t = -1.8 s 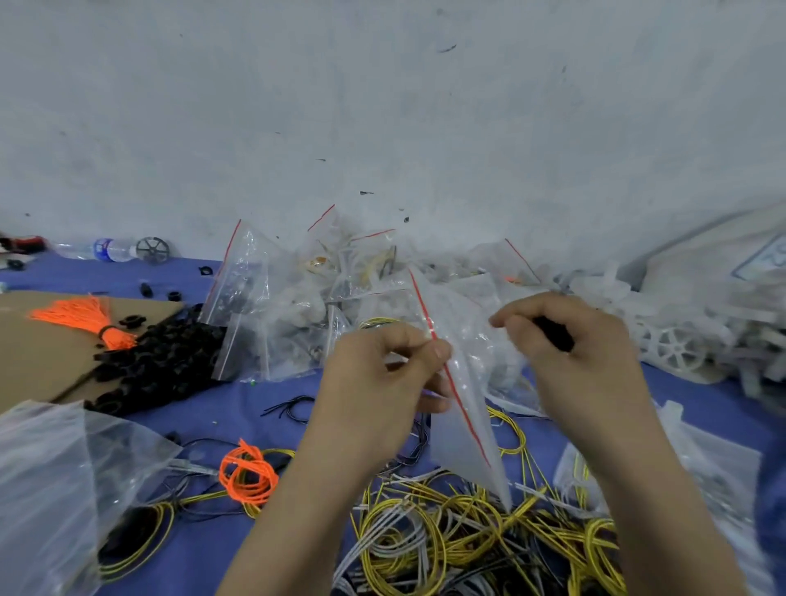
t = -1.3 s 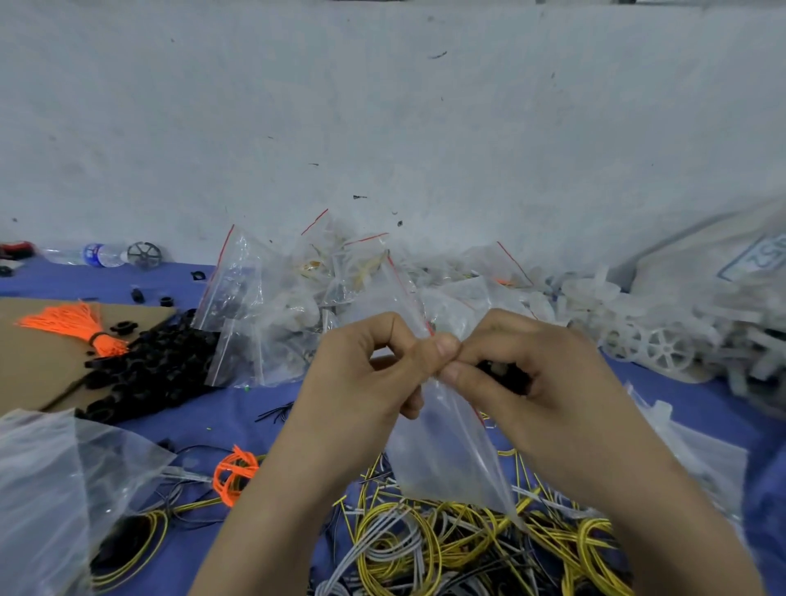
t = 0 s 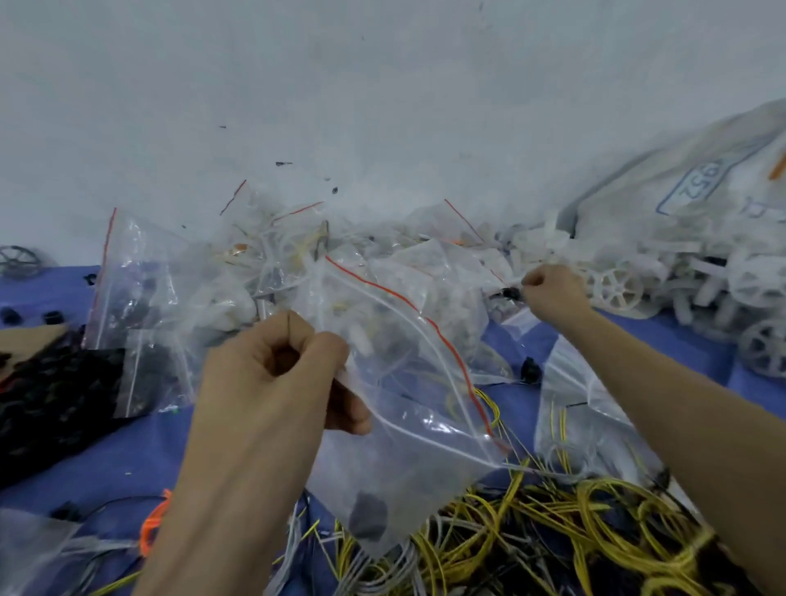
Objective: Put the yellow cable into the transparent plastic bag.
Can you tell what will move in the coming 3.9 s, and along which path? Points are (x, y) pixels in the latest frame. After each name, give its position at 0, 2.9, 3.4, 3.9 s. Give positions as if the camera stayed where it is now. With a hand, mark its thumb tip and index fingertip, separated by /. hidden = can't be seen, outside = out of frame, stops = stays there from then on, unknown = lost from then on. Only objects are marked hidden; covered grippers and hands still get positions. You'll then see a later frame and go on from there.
clear zip bag with red seal: (393, 412) hidden (477, 440) (476, 448)
white spoked plastic wheel: hidden hidden (580, 221) (505, 399)
white plastic wheel with shaft: hidden outside outside (722, 428)
right hand: (531, 292)/(531, 303) outside outside (570, 314)/(570, 328)

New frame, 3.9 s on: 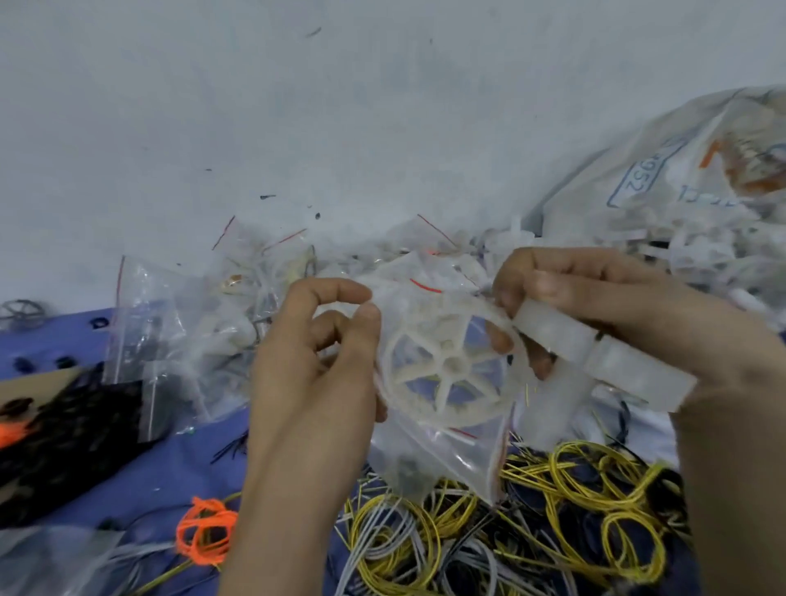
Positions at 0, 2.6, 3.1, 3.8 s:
clear zip bag with red seal: (436, 406) hidden hidden (274, 386)
white spoked plastic wheel: (451, 365) hidden hidden (270, 426)

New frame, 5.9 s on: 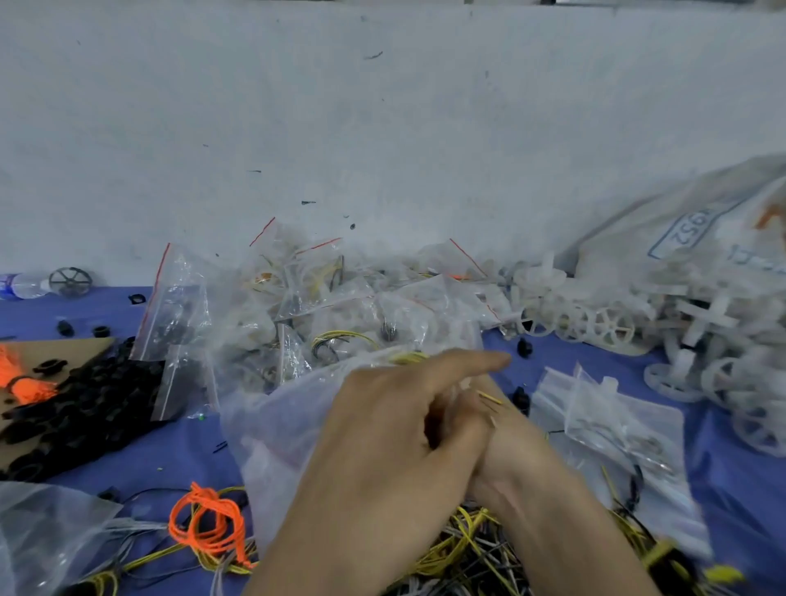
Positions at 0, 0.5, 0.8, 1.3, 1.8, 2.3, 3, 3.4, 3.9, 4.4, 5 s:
clear zip bag with red seal: (295, 436) (368, 482) (278, 515) (191, 576) (389, 478) (395, 382) (400, 410) (383, 489) (373, 497) (368, 497) (367, 505)
white spoked plastic wheel: hidden hidden outside outside outside (393, 489) (375, 559) outside outside outside outside
coiled yellow, grey and black cable bundle: (365, 451) (322, 458) (288, 464) (213, 490) (360, 420) (380, 362) (392, 434) (387, 492) (383, 491) (377, 496) (379, 504)
left hand: (478, 402)/(540, 359) (286, 281)/(297, 222) (182, 338)/(202, 323) (86, 365)/(159, 414) (151, 360)/(243, 308) (252, 305)/(254, 313) (279, 319)/(290, 322) (301, 380)/(296, 325) (289, 383)/(283, 369) (259, 403)/(261, 399) (311, 402)/(295, 414)

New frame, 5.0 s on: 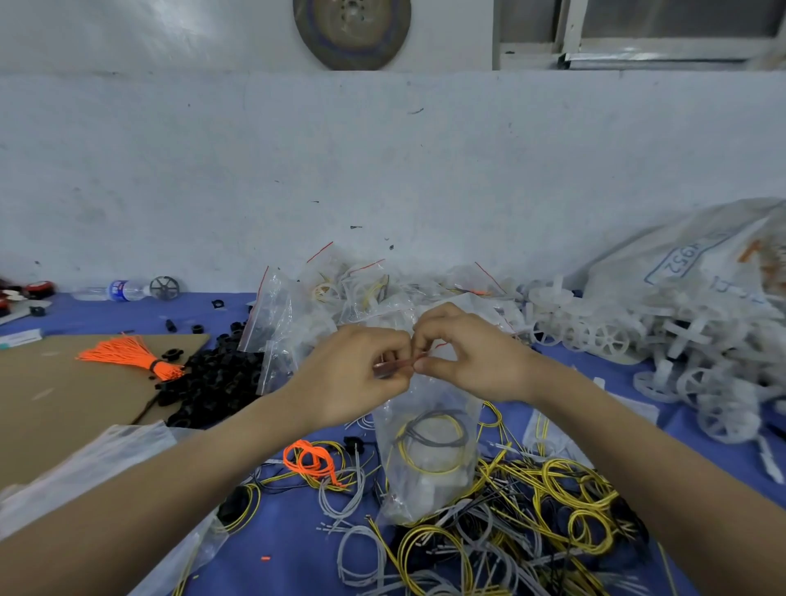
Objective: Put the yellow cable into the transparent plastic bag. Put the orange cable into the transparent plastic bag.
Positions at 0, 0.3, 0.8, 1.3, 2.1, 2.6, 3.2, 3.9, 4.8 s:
clear zip bag with red seal: (426, 440) (428, 439) (429, 436) (424, 437) (414, 436) (414, 437) (416, 433) (413, 286) (413, 286)
coiled yellow, grey and black cable bundle: (432, 441) (433, 441) (432, 440) (430, 442) (425, 449) (423, 451) (425, 450) (430, 289) (430, 289)
clear zip bag with red seal: hidden hidden hidden hidden hidden hidden (103, 525) (90, 528) (403, 465)
left hand: (409, 372)/(400, 378) (408, 375)/(401, 379) (412, 368)/(409, 375) (413, 366)/(405, 372) (425, 368)/(421, 371) (429, 368)/(421, 372) (393, 388)/(370, 402) (199, 511)/(187, 465) (327, 430)/(330, 409)
right hand: (410, 365)/(411, 363) (409, 366)/(411, 368) (411, 362)/(412, 358) (425, 357)/(425, 354) (438, 359)/(439, 351) (447, 357)/(450, 350) (457, 359)/(473, 358) (422, 317)/(409, 341) (436, 427)/(415, 430)

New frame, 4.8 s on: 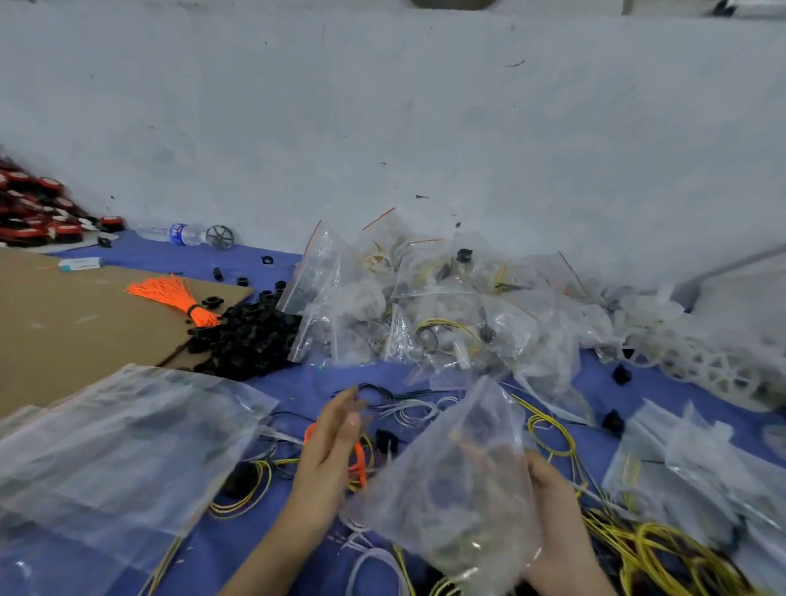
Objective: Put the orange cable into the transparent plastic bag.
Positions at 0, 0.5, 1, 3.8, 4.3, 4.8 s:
clear zip bag with red seal: (454, 492) (453, 489) (452, 486) hidden hidden (463, 406)
small black plastic cap: hidden hidden hidden (271, 321) (299, 353) (403, 459)
left hand: (358, 418)/(365, 392) (415, 464)/(413, 432) (394, 451)/(382, 418) unknown

